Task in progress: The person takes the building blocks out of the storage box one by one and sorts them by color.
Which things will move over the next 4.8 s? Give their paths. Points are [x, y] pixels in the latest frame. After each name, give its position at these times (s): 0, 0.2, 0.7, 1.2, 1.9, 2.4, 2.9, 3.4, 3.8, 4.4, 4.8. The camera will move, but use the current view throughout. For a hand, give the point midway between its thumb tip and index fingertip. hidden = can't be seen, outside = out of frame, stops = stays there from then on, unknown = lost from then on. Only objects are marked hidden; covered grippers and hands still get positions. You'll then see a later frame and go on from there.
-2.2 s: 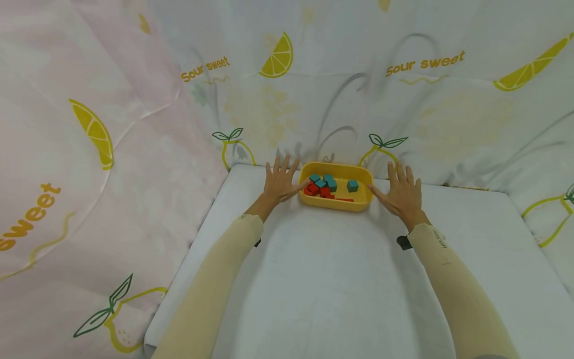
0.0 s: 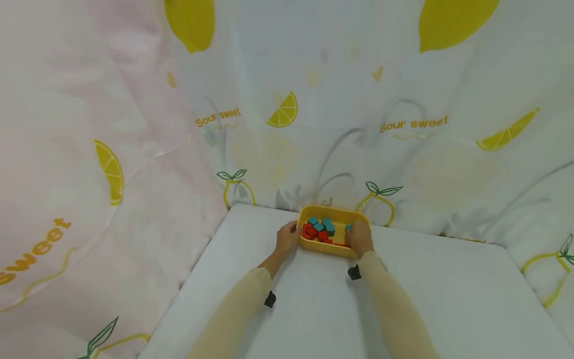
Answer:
teal cube block: [349, 228] [349, 227] [368, 215] [383, 229] [378, 242] stops
right hand: [345, 232] [346, 232] [365, 214] [382, 227] [378, 240] [376, 229] [340, 216] [324, 224] [322, 229] [328, 232] [331, 232]

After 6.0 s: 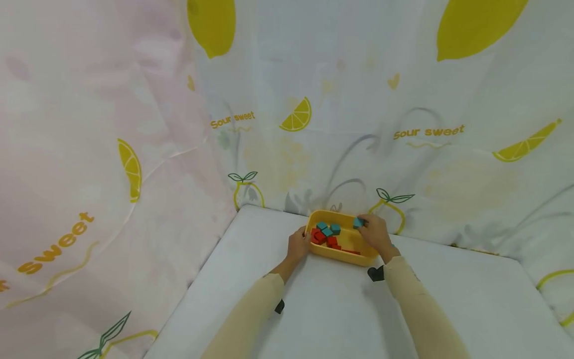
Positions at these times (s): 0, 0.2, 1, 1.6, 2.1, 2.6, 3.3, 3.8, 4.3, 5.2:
teal cube block: [358, 223] [367, 222] [401, 237] [399, 249] [399, 250] [399, 252] stops
right hand: [354, 222] [364, 221] [399, 236] [399, 250] [397, 252] [386, 230] [341, 225] [331, 230] stops

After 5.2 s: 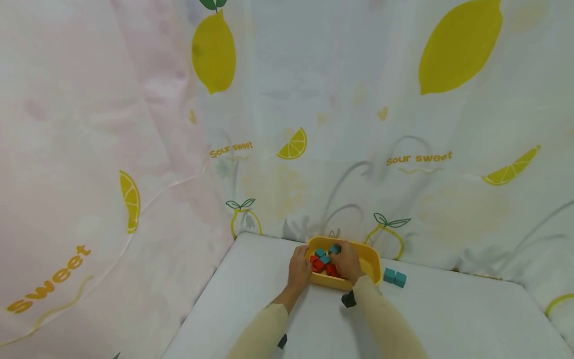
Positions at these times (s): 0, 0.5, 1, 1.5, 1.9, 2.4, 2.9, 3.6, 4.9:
teal cube block: [335, 249] [343, 244] [372, 249] [399, 258] [416, 272] [418, 281] [415, 282] [410, 279] [410, 281]
right hand: [328, 251] [338, 246] [368, 249] [397, 258] [412, 272] [415, 283] [412, 285] [409, 280] [355, 248]

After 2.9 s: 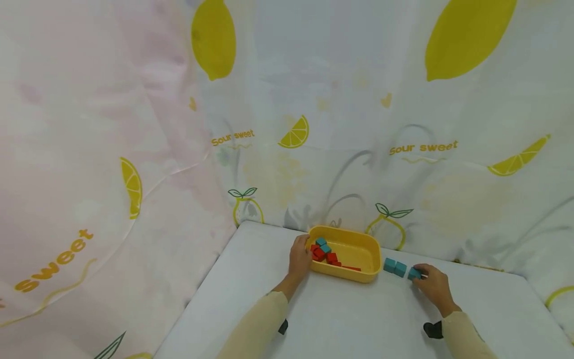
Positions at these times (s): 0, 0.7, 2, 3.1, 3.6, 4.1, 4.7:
right hand: [412, 276] [409, 271] [355, 238] [322, 242] [320, 246] [319, 248] [321, 252]

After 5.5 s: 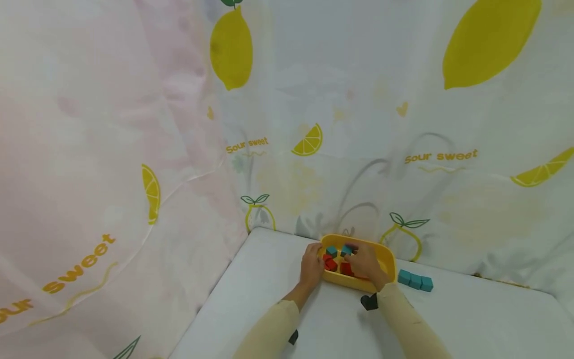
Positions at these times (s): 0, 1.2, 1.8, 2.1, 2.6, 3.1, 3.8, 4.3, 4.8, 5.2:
teal cube block: [346, 250] [415, 255] [437, 271] [440, 277] [441, 283] [437, 285] [437, 288] stops
right hand: [341, 252] [412, 254] [433, 273] [437, 279] [436, 285] [433, 287] [413, 261] [378, 252] [354, 246] [339, 247]

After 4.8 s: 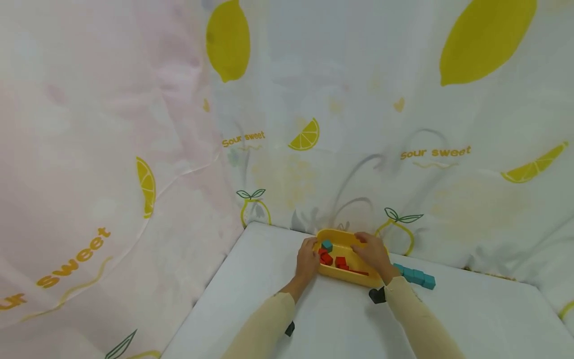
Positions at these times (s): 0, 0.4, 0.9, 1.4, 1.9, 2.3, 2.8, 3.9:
right hand: [349, 241] [334, 242] [331, 243] [328, 245] [327, 250] [327, 251] [328, 253] [327, 247]

